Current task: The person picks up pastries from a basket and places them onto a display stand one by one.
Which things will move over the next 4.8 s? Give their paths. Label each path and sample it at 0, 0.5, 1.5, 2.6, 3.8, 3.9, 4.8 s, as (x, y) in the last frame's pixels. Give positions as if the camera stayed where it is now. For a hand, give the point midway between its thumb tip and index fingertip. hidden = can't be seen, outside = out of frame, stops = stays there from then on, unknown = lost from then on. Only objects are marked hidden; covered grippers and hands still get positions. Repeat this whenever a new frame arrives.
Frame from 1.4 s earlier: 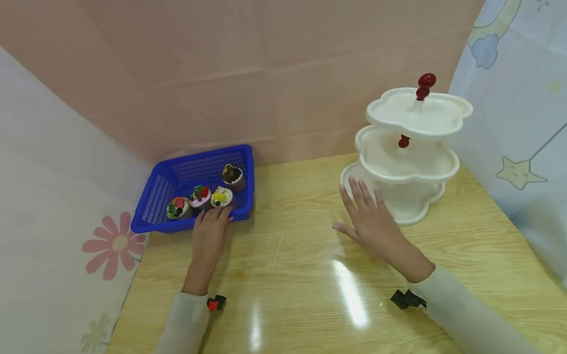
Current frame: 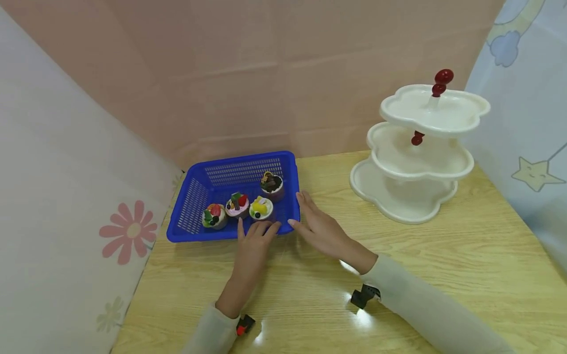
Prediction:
cupcake with chocolate topping: (273, 186) (266, 185) (261, 186) (258, 182) stops
left hand: (278, 232) (277, 232) (258, 222) (183, 210) stops
right hand: (298, 207) (294, 207) (296, 206) (294, 201) (265, 202) (264, 205) (261, 211)

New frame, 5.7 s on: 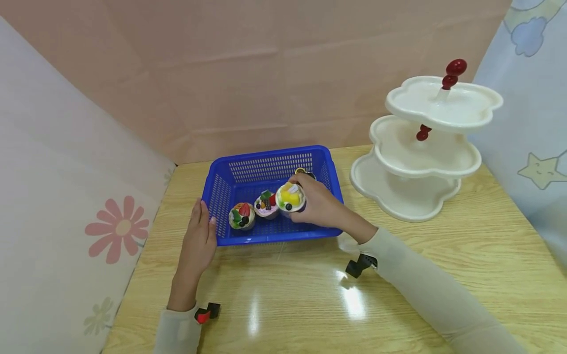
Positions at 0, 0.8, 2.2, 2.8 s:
cupcake with yellow mango topping: (291, 200) (309, 188) (408, 139) (462, 101)
right hand: (293, 201) (308, 189) (410, 136) (466, 99)

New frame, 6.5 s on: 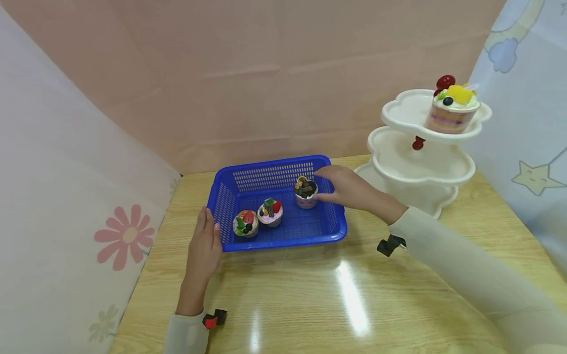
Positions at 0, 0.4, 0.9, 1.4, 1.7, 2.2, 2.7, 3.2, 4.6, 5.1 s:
cupcake with chocolate topping: (307, 192) (307, 192) (305, 191) (304, 191) (302, 193) (298, 193) (296, 194) (292, 194) (327, 174) (368, 172)
right hand: (320, 186) (315, 194) (308, 193) (305, 187) (303, 186) (305, 185) (303, 202) (297, 198) (329, 178) (373, 174)

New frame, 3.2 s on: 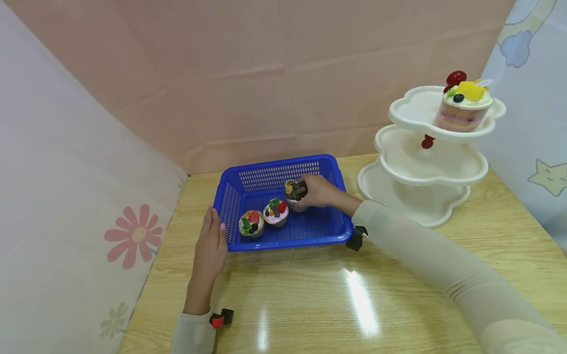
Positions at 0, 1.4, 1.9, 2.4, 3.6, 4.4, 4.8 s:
cupcake with chocolate topping: (297, 194) (332, 174) (373, 172) (432, 164) (553, 104) (527, 78) hidden
right hand: (302, 198) (334, 178) (379, 174) (438, 167) outside (538, 78) unknown

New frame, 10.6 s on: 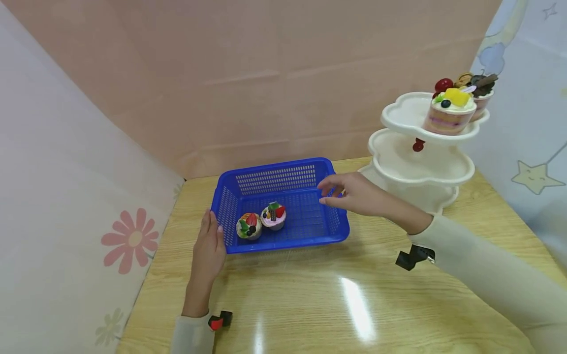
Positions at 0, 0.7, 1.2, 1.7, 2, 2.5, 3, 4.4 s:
pink-frosted cupcake with strawberry: (274, 216) (274, 216) (274, 216) (274, 216) (274, 216) (274, 216) (274, 214) (273, 199)
right hand: (324, 197) (308, 201) (296, 208) (286, 200) (286, 201) (283, 209) (281, 214) (280, 203)

